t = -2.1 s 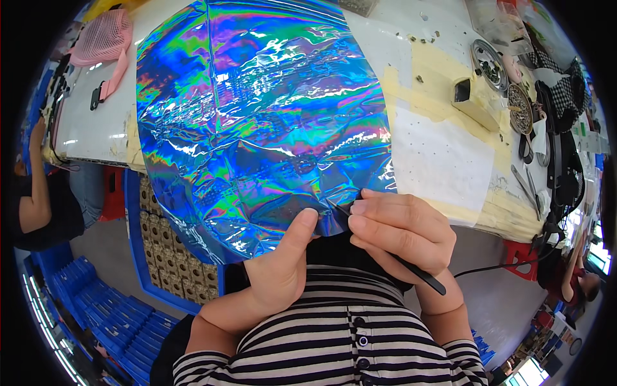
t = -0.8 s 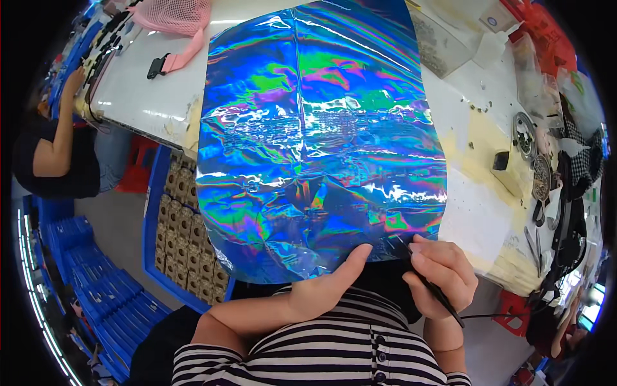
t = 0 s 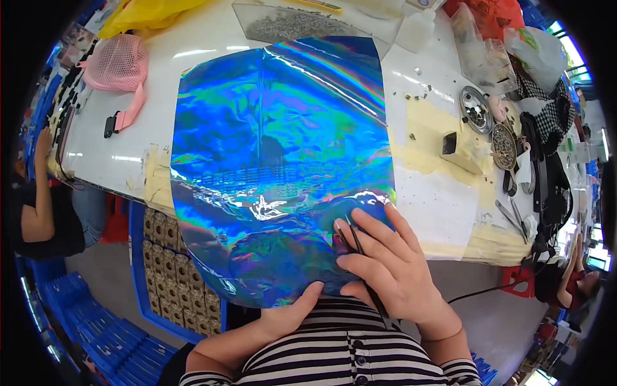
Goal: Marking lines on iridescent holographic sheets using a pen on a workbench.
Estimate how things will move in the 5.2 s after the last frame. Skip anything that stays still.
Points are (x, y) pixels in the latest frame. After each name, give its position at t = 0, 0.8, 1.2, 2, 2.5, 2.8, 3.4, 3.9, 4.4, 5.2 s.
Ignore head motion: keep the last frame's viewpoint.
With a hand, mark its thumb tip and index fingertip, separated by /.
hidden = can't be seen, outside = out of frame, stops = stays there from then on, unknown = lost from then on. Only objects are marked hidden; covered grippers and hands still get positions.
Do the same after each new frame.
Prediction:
iridescent blue holographic sheet: (281, 174) (282, 182) (283, 181) (283, 181) (277, 171) (279, 172) (283, 168) (291, 159) (293, 157) (297, 167)
black tweezers: (369, 275) (377, 273) (377, 272) (382, 285) (392, 297) (390, 291) (395, 288) (397, 287) (396, 286) (407, 293)
left hand: (318, 287)/(314, 259) (314, 295)/(306, 270) (315, 295)/(308, 270) (318, 294)/(311, 256) (332, 273)/(323, 251) (311, 269)/(308, 244) (288, 262)/(273, 241) (287, 257)/(270, 227) (311, 273)/(304, 237) (346, 265)/(348, 248)
right hand: (338, 291)/(346, 263) (344, 287)/(354, 257) (345, 286)/(354, 258) (348, 305)/(358, 272) (356, 315)/(370, 286) (371, 268)/(372, 283) (379, 262)/(381, 278) (380, 262)/(383, 276) (381, 270)/(385, 277) (379, 340)/(384, 263)

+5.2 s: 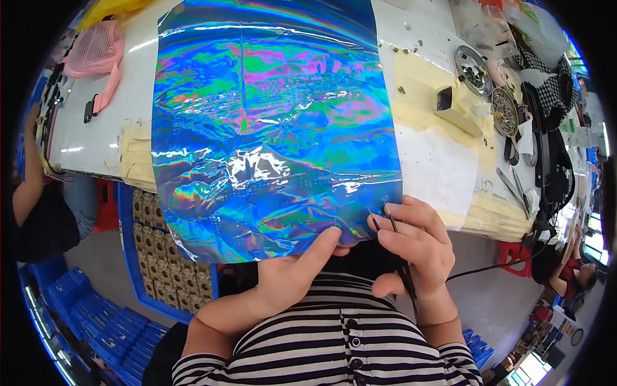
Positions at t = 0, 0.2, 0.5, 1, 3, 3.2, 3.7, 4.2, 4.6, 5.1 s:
black tweezers: (401, 265) (396, 264) (389, 258) (393, 270) (396, 265) stops
right hand: (370, 319)/(375, 231) (374, 333)/(363, 240) (357, 318)/(351, 233) (351, 251)/(358, 228) (349, 246)/(355, 225) stops

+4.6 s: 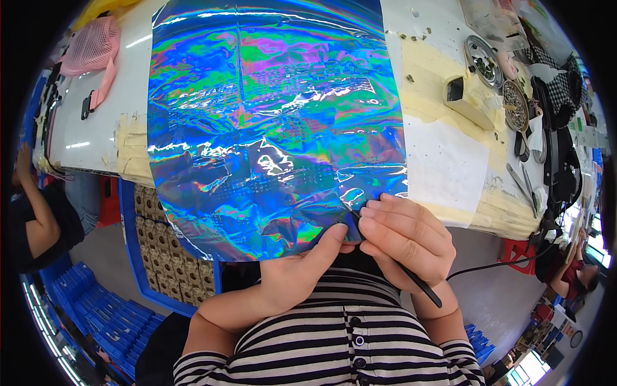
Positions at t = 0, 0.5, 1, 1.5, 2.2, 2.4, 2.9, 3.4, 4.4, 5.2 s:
iridescent blue holographic sheet: (275, 124) (275, 124) (274, 125) (286, 115) (286, 109) (288, 108) (286, 114) (275, 120) (284, 126) (285, 127)
black tweezers: (400, 263) (401, 264) (402, 262) (454, 248) (456, 252) (462, 252) (480, 252) (432, 277) (401, 267) (405, 268)
right hand: (353, 243)/(358, 221) (353, 243)/(359, 221) (354, 242)/(360, 218) (428, 217)/(438, 202) (434, 223)/(444, 209) (437, 225)/(452, 213) (458, 227)/(475, 215) (392, 252)/(409, 242) (359, 243)/(374, 232) (360, 241)/(373, 229)

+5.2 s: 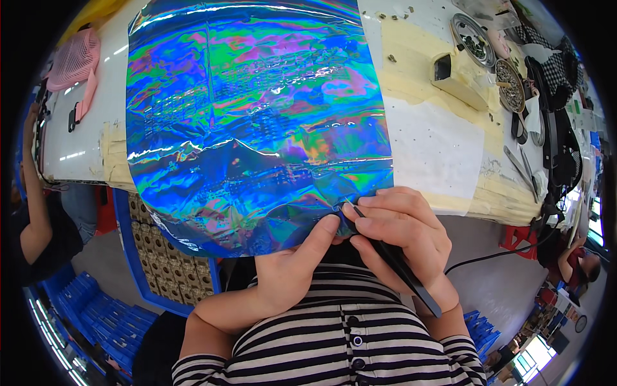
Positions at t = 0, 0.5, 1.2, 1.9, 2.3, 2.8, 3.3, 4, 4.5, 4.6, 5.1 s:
iridescent blue holographic sheet: (257, 120) (258, 120) (253, 118) (232, 95) (228, 79) (217, 95) (226, 97) (224, 90) (232, 92) (231, 94) (232, 103)
black tweezers: (397, 262) (398, 261) (460, 295) (407, 246) (407, 232) (402, 249) (419, 206) (414, 219) (421, 215) (418, 218) (392, 240)
left hand: (328, 221)/(330, 195) (328, 220)/(333, 199) (330, 293)/(338, 265) (320, 191)/(324, 158) (297, 168)/(308, 150) (333, 203)/(335, 183) (338, 199)/(338, 186) (333, 198)/(341, 188) (323, 198)/(324, 190) (323, 199)/(325, 192) (331, 197)/(326, 191)
right hand: (348, 235)/(359, 222) (349, 233)/(361, 221) (457, 303)/(410, 243) (360, 211)/(353, 187) (340, 194)/(344, 177) (355, 196)/(364, 181) (364, 197)/(373, 195) (361, 195)/(367, 193) (360, 197)/(373, 207) (355, 201)/(365, 204) (342, 205)/(356, 209)

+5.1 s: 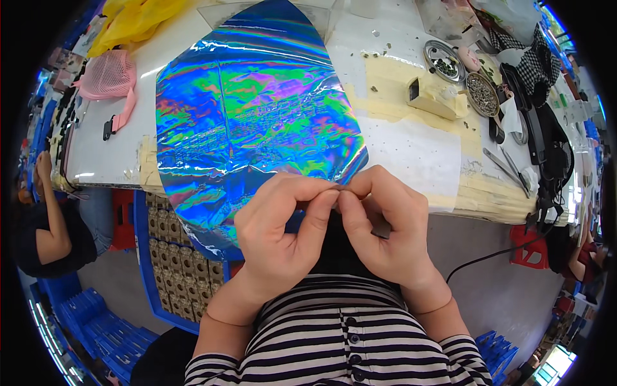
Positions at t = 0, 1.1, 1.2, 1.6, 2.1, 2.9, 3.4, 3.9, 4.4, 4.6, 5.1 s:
iridescent blue holographic sheet: (258, 125) (244, 123) (245, 122) (245, 125) (251, 118) (244, 129) (247, 113) (259, 110) (255, 108) (267, 102) (258, 64)
black tweezers: (382, 224) (363, 215) (367, 209) (362, 219) (368, 228) (375, 223) (381, 225) (341, 232) (339, 222) (347, 222) (346, 234)
left hand: (331, 191)/(327, 187) (307, 182)/(302, 175) (308, 193)/(299, 181) (289, 199)/(284, 200) (275, 184)/(269, 186) (320, 193)/(315, 185) (286, 148)/(280, 145) (302, 149)/(293, 143) (291, 200)/(283, 197) (277, 178)/(270, 178) (188, 147)/(186, 141)
right hand: (340, 199)/(351, 200) (304, 211)/(310, 217) (307, 207)/(312, 218) (308, 211)/(317, 221) (317, 216)/(326, 220) (324, 206)/(328, 213) (345, 204)/(344, 213) (291, 244)/(294, 218) (299, 208)/(295, 219) (302, 213)/(302, 224) (305, 230)/(304, 235)

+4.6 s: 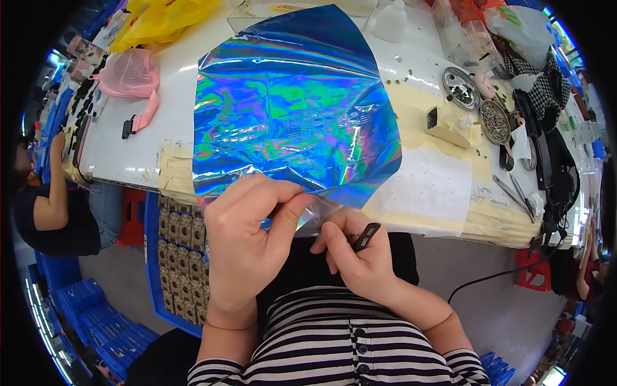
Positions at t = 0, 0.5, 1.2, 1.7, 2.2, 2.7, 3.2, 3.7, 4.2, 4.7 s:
iridescent blue holographic sheet: (294, 121) (287, 82) (293, 119) (295, 122) (192, 131) (252, 115) (256, 147) (273, 163) (279, 158) (285, 157)
black tweezers: (362, 241) (360, 252) (394, 230) (373, 241) (371, 236) (390, 247) (385, 212) (406, 215) (417, 235) (446, 257)
left hand: (301, 197)/(295, 196) (218, 159)/(216, 153) (271, 222)/(253, 203) (268, 184)/(261, 176) (222, 149)/(217, 144) (229, 149)/(234, 139) (306, 215)/(304, 193) (352, 319)/(357, 258) (310, 230)/(318, 206) (343, 233)/(340, 215)
right hand: (321, 230)/(319, 241) (321, 246)/(320, 251) (338, 217)/(340, 215) (326, 226)/(338, 232) (325, 225)/(338, 233) (343, 245)/(344, 193) (353, 212)/(308, 181) (364, 203)/(337, 211) (369, 221)/(364, 193) (497, 269)/(420, 231)

